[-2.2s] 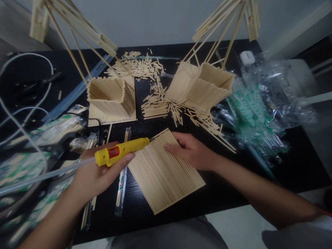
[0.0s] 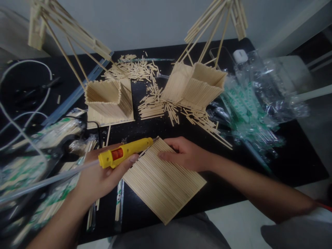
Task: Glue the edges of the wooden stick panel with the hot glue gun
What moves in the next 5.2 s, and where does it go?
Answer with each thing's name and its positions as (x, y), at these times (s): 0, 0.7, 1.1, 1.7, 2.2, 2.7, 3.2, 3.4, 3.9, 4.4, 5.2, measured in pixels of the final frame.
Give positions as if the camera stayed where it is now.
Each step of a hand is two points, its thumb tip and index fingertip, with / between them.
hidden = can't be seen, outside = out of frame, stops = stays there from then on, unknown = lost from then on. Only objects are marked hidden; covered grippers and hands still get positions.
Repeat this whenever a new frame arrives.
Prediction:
yellow hot glue gun: (124, 151) (115, 147) (117, 154) (120, 155) (120, 155) (118, 147) (121, 160) (122, 149) (123, 157) (123, 152) (123, 151)
flat wooden stick panel: (164, 180) (169, 191) (175, 194) (176, 194) (176, 194) (176, 196) (173, 197) (174, 199) (175, 198) (173, 198) (178, 195)
left hand: (136, 153)/(136, 158) (126, 151)/(123, 163) (127, 162)/(121, 174) (127, 162)/(122, 171) (125, 163)/(121, 176) (122, 152)/(127, 168) (118, 160)/(121, 181) (120, 151)/(127, 170) (118, 155)/(121, 180) (119, 151)/(123, 176) (126, 155)/(126, 175)
right hand: (152, 162)/(158, 159) (160, 175)/(161, 166) (163, 176)/(162, 167) (163, 178)/(162, 170) (163, 174)/(162, 169) (167, 178)/(165, 168) (166, 173)/(162, 164) (166, 174)/(162, 165) (170, 177)/(162, 166) (168, 176)/(160, 167) (168, 176)/(163, 166)

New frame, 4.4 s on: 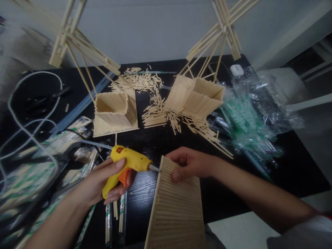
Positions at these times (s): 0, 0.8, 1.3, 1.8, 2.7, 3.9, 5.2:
flat wooden stick panel: (177, 208) (182, 205) (183, 205) (182, 208) (181, 204) stops
left hand: (125, 160)/(127, 185) (131, 164)/(129, 183) (129, 169)/(123, 187) (131, 158)/(129, 176) (130, 161)/(123, 177) (130, 162)/(129, 174) (129, 172)/(122, 187)

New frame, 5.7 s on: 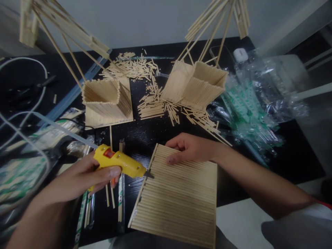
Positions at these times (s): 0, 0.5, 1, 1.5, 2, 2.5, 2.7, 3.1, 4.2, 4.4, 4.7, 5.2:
yellow hot glue gun: (118, 161) (111, 153) (98, 143) (95, 143) (100, 147) (110, 152) (115, 152) (115, 152) (110, 152) (113, 153) (117, 152) (111, 152)
flat wooden stick panel: (178, 194) (178, 179) (165, 155) (163, 156) (165, 164) (168, 166) (168, 166) (168, 165) stops
left hand: (122, 168)/(116, 184) (116, 157)/(114, 175) (116, 143)/(115, 152) (112, 145)/(107, 154) (114, 149)/(111, 159) (124, 153)/(120, 160) (127, 153)/(118, 166) (126, 154)/(118, 166) (122, 154)/(121, 159) (125, 154)/(122, 161) (127, 154)/(124, 162) (124, 154)/(122, 158)
right hand: (166, 172)/(163, 164) (168, 160)/(166, 151) (165, 138)/(166, 129) (164, 135)/(165, 130) (162, 143)/(165, 137) (161, 147)/(166, 142) (161, 146)/(165, 142) (161, 146)/(166, 141) stops

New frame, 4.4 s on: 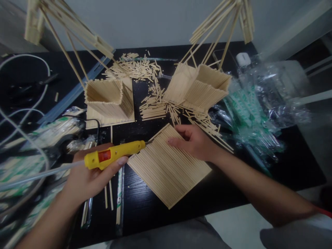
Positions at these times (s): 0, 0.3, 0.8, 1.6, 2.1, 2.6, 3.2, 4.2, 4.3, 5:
yellow hot glue gun: (114, 154) (117, 152) (112, 153) (114, 151) (118, 151) (108, 157) (118, 143) (120, 142) (113, 139) (81, 131)
flat wooden stick panel: (169, 166) (169, 166) (169, 165) (174, 182) (176, 187) (175, 186) (162, 206) (162, 212) (158, 208) (165, 151)
left hand: (125, 155)/(122, 162) (128, 156)/(124, 163) (125, 155)/(122, 159) (121, 155)/(119, 172) (123, 154)/(123, 172) (110, 153)/(116, 171) (144, 158)/(136, 160) (144, 162)/(138, 158) (139, 158)/(132, 153) (113, 135)/(110, 136)
right hand: (163, 147)/(166, 142) (161, 149)/(165, 142) (162, 147)/(166, 141) (167, 158)/(167, 151) (166, 165)/(166, 157) (165, 162)/(166, 154) (151, 187)/(152, 172) (156, 195)/(156, 177) (162, 176)/(154, 170) (173, 127)/(159, 133)

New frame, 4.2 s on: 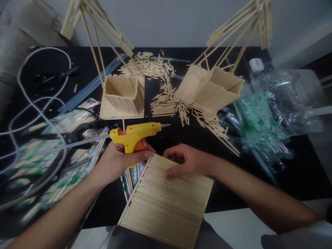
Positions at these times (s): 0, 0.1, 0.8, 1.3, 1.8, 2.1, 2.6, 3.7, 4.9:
yellow hot glue gun: (133, 133) (127, 130) (101, 119) (113, 131) (111, 131) (114, 132) (114, 134) hidden (116, 137)
flat wooden stick panel: (168, 202) (166, 197) (173, 147) (182, 125) (184, 121) stops
left hand: (154, 154)/(148, 151) (150, 150)/(143, 146) (128, 126)/(124, 127) (120, 133)/(126, 140) (120, 134)/(124, 142) (123, 134)/(125, 143) (124, 137)/(124, 147) unknown
right hand: (164, 185)/(163, 170) (172, 168)/(162, 163) (183, 124)/(168, 129) (194, 114)/(180, 110) (196, 114)/(182, 108) (196, 113)/(183, 108) (196, 114)/(185, 108) stops

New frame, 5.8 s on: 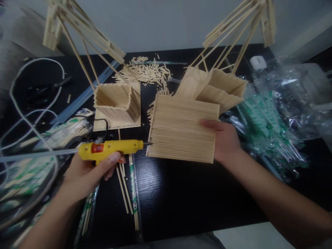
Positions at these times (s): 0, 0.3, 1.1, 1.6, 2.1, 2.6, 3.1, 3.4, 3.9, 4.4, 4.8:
yellow hot glue gun: (109, 149) (110, 146) (106, 145) (107, 146) (106, 147) (106, 146) (108, 147) (110, 147) (104, 143) (99, 140) (107, 146)
flat wooden stick panel: (183, 129) (180, 135) (182, 133) (182, 131) (183, 130) (183, 131) (182, 132) (181, 132) (178, 146) (178, 154) (180, 147)
left hand: (119, 153)/(121, 161) (119, 150)/(124, 159) (113, 148)/(119, 160) (113, 150)/(120, 161) (114, 149)/(117, 164) (117, 149)/(117, 163) (116, 151)/(120, 164) (117, 151)/(121, 164) (114, 145)/(122, 153) (109, 144)/(120, 148) (118, 148)/(123, 158)
right hand: (196, 122)/(185, 113) (194, 125)/(182, 115) (194, 123)/(182, 115) (194, 123)/(183, 116) (195, 122)/(183, 113) (194, 123)/(183, 114) (193, 123)/(182, 116) (194, 124)/(182, 115) (189, 131)/(183, 127) (187, 135)/(182, 131) (189, 129)/(181, 125)

